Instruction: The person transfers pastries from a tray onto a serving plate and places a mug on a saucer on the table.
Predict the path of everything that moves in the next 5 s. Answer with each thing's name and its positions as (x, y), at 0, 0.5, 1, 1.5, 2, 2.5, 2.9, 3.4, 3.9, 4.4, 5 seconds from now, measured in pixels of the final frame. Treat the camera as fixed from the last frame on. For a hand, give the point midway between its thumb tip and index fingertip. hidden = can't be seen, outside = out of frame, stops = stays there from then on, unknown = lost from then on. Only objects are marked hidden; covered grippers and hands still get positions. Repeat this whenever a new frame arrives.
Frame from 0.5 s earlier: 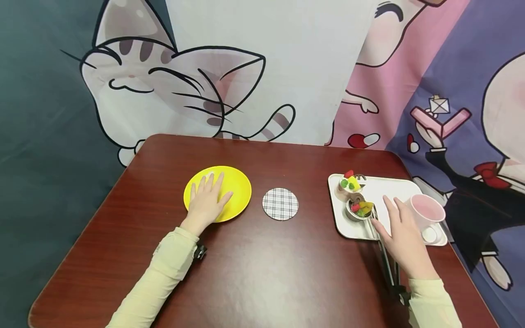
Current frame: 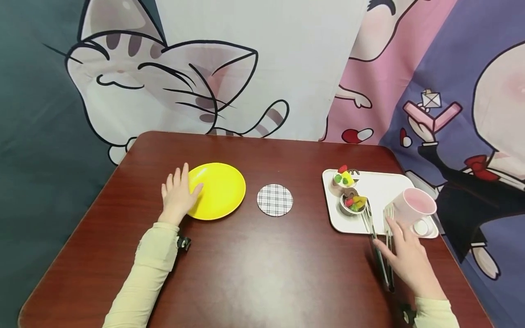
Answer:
metal serving tongs: (381, 244) (382, 243) (386, 240) (390, 235) (395, 244) (377, 246) (367, 234) (365, 231) (365, 228) (365, 228) (368, 225)
left hand: (192, 174) (183, 182) stops
right hand: (382, 229) (377, 248) (390, 257) (396, 261) (400, 269) (384, 273) (377, 263) (378, 247) (374, 246) (376, 246) (379, 243)

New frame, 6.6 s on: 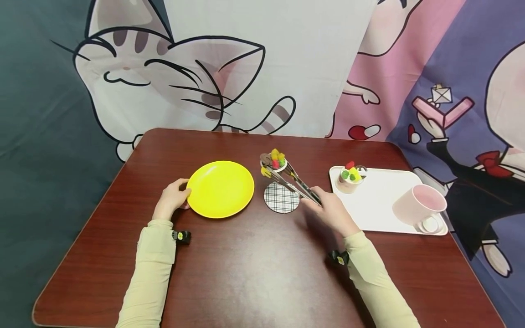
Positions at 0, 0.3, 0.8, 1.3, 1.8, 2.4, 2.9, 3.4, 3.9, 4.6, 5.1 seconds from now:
metal serving tongs: (295, 184) (277, 186) (254, 184) (240, 189) (234, 187) (227, 187) (227, 188) (231, 189) (248, 191) (309, 193) (353, 192)
fruit pastry with chocolate cookie: (276, 162) (255, 165) (234, 168) (220, 175) (215, 175) (209, 176) stops
right hand: (304, 197) (286, 197) (265, 196) (253, 201) (250, 201) (243, 201) (243, 202) (245, 203) (263, 207) (318, 210) (361, 209)

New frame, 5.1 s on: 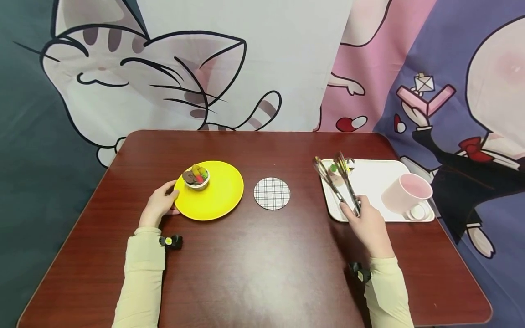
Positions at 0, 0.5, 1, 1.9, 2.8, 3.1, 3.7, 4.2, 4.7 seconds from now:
metal serving tongs: (342, 186) (359, 190) (361, 199) (352, 189) (345, 184) (344, 182) stops
cream cupcake with strawberry and yellow-green fruit: (339, 169) (339, 169) (339, 169) (340, 167) (338, 163) (337, 161) stops
right hand: (350, 202) (369, 209) (369, 219) (360, 205) (352, 199) (352, 198) (353, 196) stops

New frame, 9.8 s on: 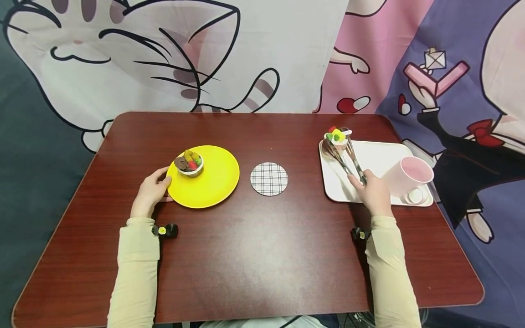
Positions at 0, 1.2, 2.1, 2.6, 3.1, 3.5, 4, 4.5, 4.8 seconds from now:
right hand: (357, 179) (354, 177) (350, 171) (353, 169) stops

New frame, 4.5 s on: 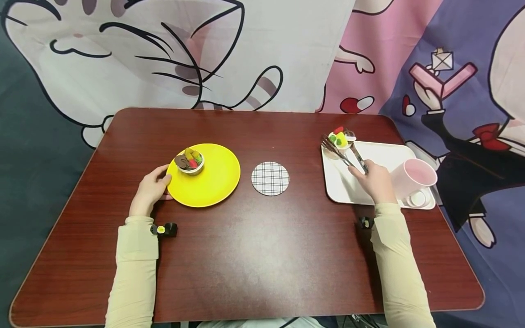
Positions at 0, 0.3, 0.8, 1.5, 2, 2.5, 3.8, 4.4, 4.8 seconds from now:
metal serving tongs: (351, 158) (351, 158) (353, 160) (356, 160) (355, 159) (355, 156) (360, 168) (365, 166) (364, 160)
cream cupcake with strawberry and yellow-green fruit: (340, 139) (339, 138) (339, 138) (339, 138) (339, 138) (341, 139) (345, 140) (357, 140) (354, 139)
right hand: (357, 169) (356, 169) (358, 171) (361, 171) (362, 168) (361, 166) (370, 171) stops

